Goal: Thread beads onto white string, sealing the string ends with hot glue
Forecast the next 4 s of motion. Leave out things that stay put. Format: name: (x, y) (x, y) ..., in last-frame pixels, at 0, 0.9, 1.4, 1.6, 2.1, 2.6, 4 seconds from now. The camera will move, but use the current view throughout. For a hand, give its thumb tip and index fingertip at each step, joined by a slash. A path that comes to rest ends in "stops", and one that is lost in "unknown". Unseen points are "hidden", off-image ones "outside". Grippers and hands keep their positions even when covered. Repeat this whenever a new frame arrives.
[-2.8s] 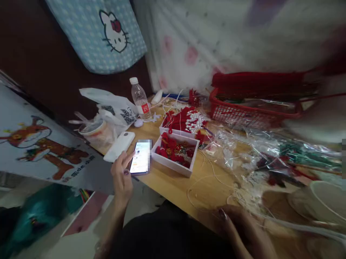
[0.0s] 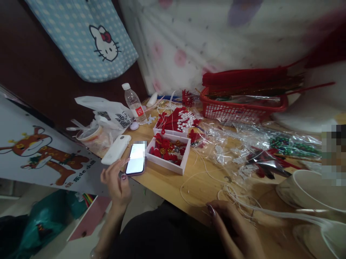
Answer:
smartphone in pink case: (136, 158) (136, 158) (136, 158) (135, 158) (134, 154) (136, 148) (123, 167)
thin white string: (195, 186) (195, 186) (195, 187) (194, 186) (195, 187) (197, 189) (215, 206)
left hand: (124, 173)/(128, 160) (137, 167)/(136, 155) (127, 181)/(133, 170) (133, 167)/(126, 154) (134, 161)/(122, 147) (143, 147)/(131, 140) (187, 200)/(191, 194)
right hand: (213, 213)/(207, 208) (212, 213)/(207, 207) (212, 213)/(207, 207) (212, 213)/(207, 206) (211, 212)/(206, 207) (211, 210)/(206, 211) (227, 210)/(220, 196)

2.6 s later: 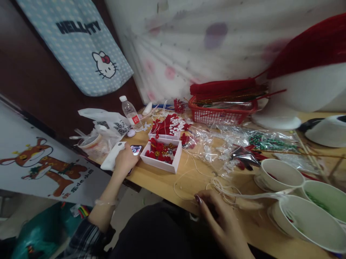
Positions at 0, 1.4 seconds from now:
smartphone in pink case: (133, 153) (121, 166)
thin white string: (187, 183) (200, 194)
left hand: (139, 152)/(128, 146) (177, 191)/(181, 187)
right hand: (199, 199)/(195, 201) (208, 194)/(205, 186)

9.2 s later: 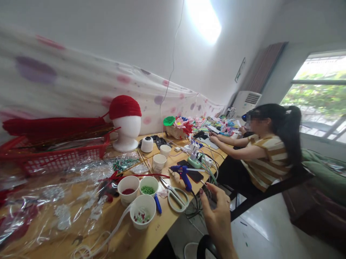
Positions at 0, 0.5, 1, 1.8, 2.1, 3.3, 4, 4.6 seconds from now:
thin white string: hidden hidden (78, 220) (74, 255) outside outside (58, 254) (52, 258)

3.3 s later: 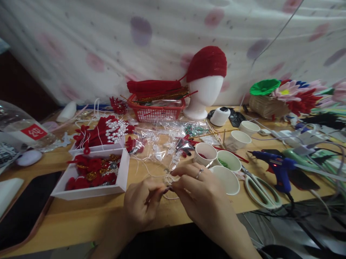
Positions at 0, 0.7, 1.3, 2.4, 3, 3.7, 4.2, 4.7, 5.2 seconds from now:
thin white string: (168, 183) (167, 177) (163, 177) (160, 179) (165, 178) (170, 189) (172, 179) (178, 182) (160, 189)
left hand: (164, 186)/(164, 189) (158, 179)/(158, 185) (159, 180)/(160, 185) (157, 173)/(155, 186) (165, 183)/(168, 182) (169, 191)/(171, 192) (175, 183)/(172, 184) (182, 185)/(178, 185) (162, 139)/(167, 134)
right hand: (175, 181)/(173, 191) (187, 179)/(177, 183) (173, 181)/(167, 188) (160, 183)/(160, 177) (168, 184)/(163, 189) (169, 197)/(165, 200) (175, 189)/(170, 187) (179, 189)/(173, 193) (175, 190)/(169, 195)

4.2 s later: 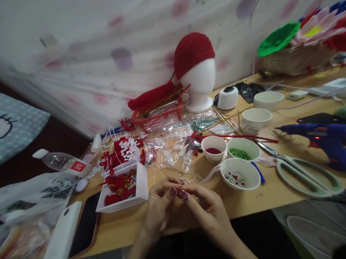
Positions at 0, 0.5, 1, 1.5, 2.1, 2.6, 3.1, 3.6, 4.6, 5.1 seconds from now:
thin white string: (177, 186) (185, 187) (171, 196) (173, 197) (173, 197) (172, 197) (171, 198) (171, 198) (171, 195) (162, 205)
clear plastic bag of small white pieces: (173, 157) (173, 157) (173, 157) (173, 159) (172, 155) (172, 155) (167, 161) (166, 159) (168, 166) (162, 173)
left hand: (178, 190)/(178, 190) (187, 190)/(185, 189) (165, 147)/(169, 140) (175, 146)/(177, 146) (171, 151)/(178, 150) (177, 151)/(175, 138) (166, 151)/(169, 146) (162, 149)/(170, 146) (169, 155)/(171, 156) (153, 168)/(153, 167)
right hand: (183, 194)/(177, 193) (188, 193)/(182, 198) (187, 194)/(181, 200) (184, 195)/(181, 204) (184, 197)/(181, 206) (183, 198)/(180, 205) (183, 199)/(179, 205) (182, 197)/(180, 207) (180, 179)/(173, 184) (173, 191)/(164, 195)

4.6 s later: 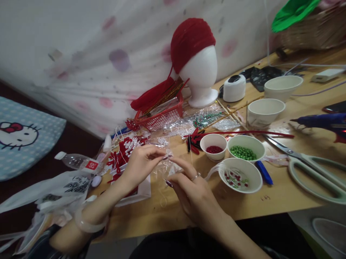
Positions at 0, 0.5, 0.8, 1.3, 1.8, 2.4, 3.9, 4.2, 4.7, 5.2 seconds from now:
thin white string: (164, 196) (158, 204) (150, 210) (160, 187) (162, 185) (165, 183) (169, 179) (171, 179) (170, 179) (169, 182)
clear plastic bag of small white pieces: (168, 165) (157, 175) (148, 188) (154, 217) (155, 220) (159, 217) (165, 212) (166, 211) (166, 213) (162, 215)
left hand: (165, 156)/(167, 157) (150, 168)/(150, 168) (144, 172)/(143, 171) (149, 196)/(153, 187) (161, 198)/(161, 196) (155, 192)/(165, 190) (161, 192)/(169, 183) (160, 189)/(166, 186) (159, 200)/(166, 190) (152, 199)/(158, 197)
right hand: (173, 180)/(167, 185) (169, 191)/(160, 194) (162, 197)/(156, 201) (165, 186)/(162, 195) (166, 193)/(160, 199) (171, 188)/(166, 195) (174, 185)/(173, 194) (175, 186)/(172, 194) (176, 187)/(173, 195) (171, 191)/(167, 197)

